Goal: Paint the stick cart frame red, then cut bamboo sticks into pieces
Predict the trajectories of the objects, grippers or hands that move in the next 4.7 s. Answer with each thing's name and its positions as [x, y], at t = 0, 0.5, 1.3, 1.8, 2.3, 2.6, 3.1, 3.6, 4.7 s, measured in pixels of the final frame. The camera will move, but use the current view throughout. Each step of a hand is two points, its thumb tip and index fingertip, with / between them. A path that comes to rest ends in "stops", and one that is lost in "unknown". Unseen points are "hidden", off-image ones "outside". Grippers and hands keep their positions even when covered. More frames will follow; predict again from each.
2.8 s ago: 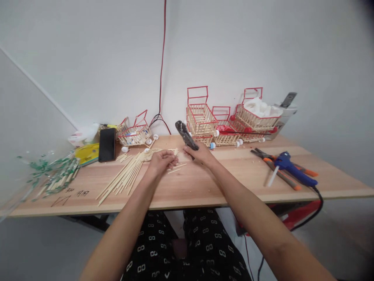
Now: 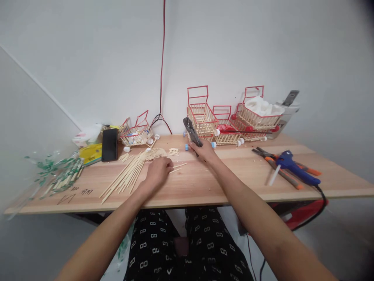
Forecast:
black cutting pliers: [192, 133] [192, 133] [190, 136] [188, 137] [188, 139] [186, 139] [185, 139] [185, 140] [177, 155]
short bamboo piece: hidden hidden [183, 153] [181, 155] [181, 156] [181, 157] [180, 157] [175, 154] [164, 157]
thin bamboo stick: [174, 170] [175, 168] [186, 153] [184, 154] [183, 155] [182, 156] [182, 156] [176, 151] [165, 154]
left hand: [172, 168]/[172, 169] [171, 170]/[171, 172] [184, 155]/[186, 158] [186, 159]/[186, 160] [181, 153]/[184, 159] [184, 154]/[185, 159] [183, 156]/[184, 159] [178, 157]/[178, 160] [166, 159]/[166, 169]
right hand: [191, 143]/[191, 148] [190, 143]/[192, 148] [184, 147]/[189, 151] [181, 149]/[186, 153] [181, 150]/[187, 153] [181, 150]/[187, 153] [180, 150]/[186, 153] [181, 149]/[186, 155] [176, 161]/[190, 169]

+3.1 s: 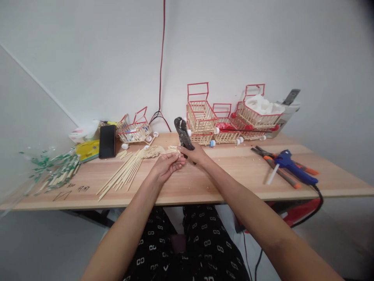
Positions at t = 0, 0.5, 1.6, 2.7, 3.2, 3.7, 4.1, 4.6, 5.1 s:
black cutting pliers: [184, 137] [184, 138] [175, 152] [176, 160] [160, 165] [157, 165] [158, 165] [156, 164] [155, 164]
short bamboo piece: [179, 155] [173, 152] [162, 155] [163, 162] [146, 169] [143, 169] stops
thin bamboo stick: [180, 154] [174, 149] [164, 152] [165, 159] [147, 166] [145, 166] stops
left hand: [181, 154]/[182, 157] [176, 155]/[176, 158] [164, 157]/[164, 167] [163, 164]/[164, 173] [146, 172]/[150, 178] [144, 172]/[148, 178] stops
right hand: [179, 148]/[184, 151] [180, 147]/[185, 153] [175, 159]/[188, 167] [175, 166]/[187, 172] [159, 172]/[175, 174] [157, 172]/[172, 172] stops

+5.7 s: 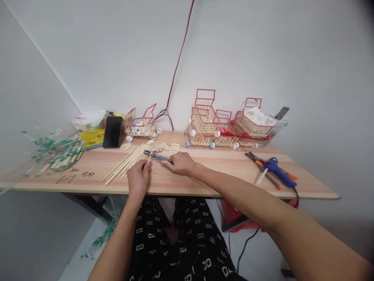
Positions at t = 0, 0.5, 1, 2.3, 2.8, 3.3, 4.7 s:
black cutting pliers: [160, 157] [163, 157] [168, 160] [160, 156] [169, 154] [174, 152] [188, 159]
short bamboo piece: [148, 160] [150, 159] [152, 160] [147, 158] [147, 155] [158, 152] [175, 150]
thin bamboo stick: [150, 158] [152, 156] [154, 157] [149, 157] [155, 155] [160, 151] [177, 152]
left hand: [149, 163]/[152, 168] [150, 163]/[153, 167] [152, 163]/[156, 167] [148, 162]/[151, 163] [151, 156]/[154, 158] [159, 155]/[162, 155] [176, 156]/[177, 161]
right hand: [161, 162]/[173, 164] [164, 167]/[173, 162] [172, 169]/[179, 166] [167, 163]/[172, 164] [172, 162]/[180, 166] [173, 162]/[183, 170] [194, 166]/[183, 176]

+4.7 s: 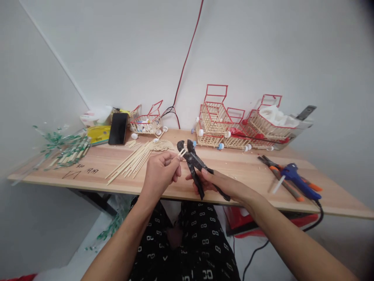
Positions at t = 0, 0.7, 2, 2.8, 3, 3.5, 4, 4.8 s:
black cutting pliers: [194, 162] [195, 160] [189, 156] [174, 151] [181, 141] [205, 134] stops
short bamboo piece: [181, 152] [180, 153] [177, 152] [157, 150] [157, 146] [177, 135] [185, 140] [194, 149]
thin bamboo stick: [182, 155] [183, 151] [179, 150] [159, 149] [158, 145] [178, 134] [186, 138] [196, 149]
left hand: [181, 159]/[183, 164] [179, 158]/[182, 161] [176, 157]/[179, 158] [158, 154]/[160, 157] [160, 150]/[162, 152] [176, 138]/[177, 138] [185, 143]/[185, 143] [197, 148]/[196, 151]
right hand: [201, 170]/[189, 180] [200, 170]/[192, 181] [192, 165]/[198, 180] [175, 159]/[184, 169] [183, 149]/[188, 162] [203, 140]/[198, 150] [200, 140]/[195, 148] [196, 144]/[196, 148]

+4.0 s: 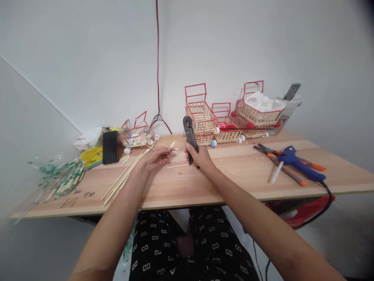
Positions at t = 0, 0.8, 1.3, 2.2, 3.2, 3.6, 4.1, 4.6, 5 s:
black cutting pliers: [191, 137] [191, 137] [191, 135] [200, 131] [199, 131] [198, 132] [190, 138] [194, 136] [194, 135]
short bamboo piece: [172, 146] [182, 154] [182, 152] hidden hidden hidden [181, 158] [183, 155] [183, 156]
thin bamboo stick: [173, 144] [183, 153] [183, 154] [175, 146] [174, 150] [174, 150] hidden hidden hidden
thin bamboo stick: [178, 166] [178, 166] [178, 166] [178, 166] [178, 166] [175, 161] [183, 155] [185, 151] [186, 147]
left hand: [173, 150]/[174, 150] [185, 153]/[185, 155] [186, 157]/[185, 160] [172, 147]/[173, 150] [172, 163]/[172, 165] [171, 163]/[170, 166] [185, 160]/[181, 161] [187, 163]/[186, 159] [188, 162]/[184, 160]
right hand: [187, 143]/[185, 152] [183, 148]/[185, 152] [183, 148]/[183, 148] [192, 138]/[188, 141] [192, 139]/[188, 142] [190, 140]/[189, 145] [181, 150]/[184, 152] [184, 147]/[187, 149] [184, 147]/[187, 150]

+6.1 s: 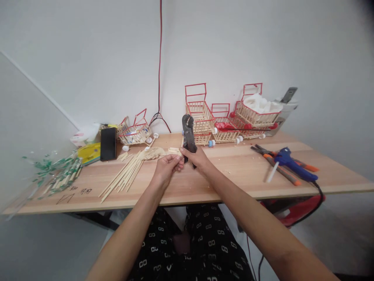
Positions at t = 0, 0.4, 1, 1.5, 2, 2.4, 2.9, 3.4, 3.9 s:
black cutting pliers: [189, 137] [192, 135] [191, 135] [186, 139] [181, 141] [173, 143] [174, 146] [173, 148] [173, 149]
short bamboo piece: [180, 156] [181, 154] [181, 155] [179, 156] [162, 139] [160, 139] [162, 143] [162, 145] [162, 147]
thin bamboo stick: [182, 148] [184, 147] [184, 146] [180, 150] [163, 135] [163, 135] [166, 138] [166, 141] [165, 143]
left hand: [183, 158]/[182, 160] [185, 160]/[184, 159] [184, 160]/[184, 161] [182, 157]/[179, 158] [164, 141]/[163, 142] [161, 141]/[161, 142] [164, 144]/[164, 145] [164, 147]/[164, 148] [164, 149]/[163, 150]
right hand: [180, 149]/[184, 152] [183, 147]/[187, 151] [183, 148]/[186, 152] [180, 152]/[184, 156] [181, 147]/[182, 156] [174, 147]/[179, 157] [175, 150]/[179, 158] [174, 153]/[184, 160] [174, 154]/[185, 161]

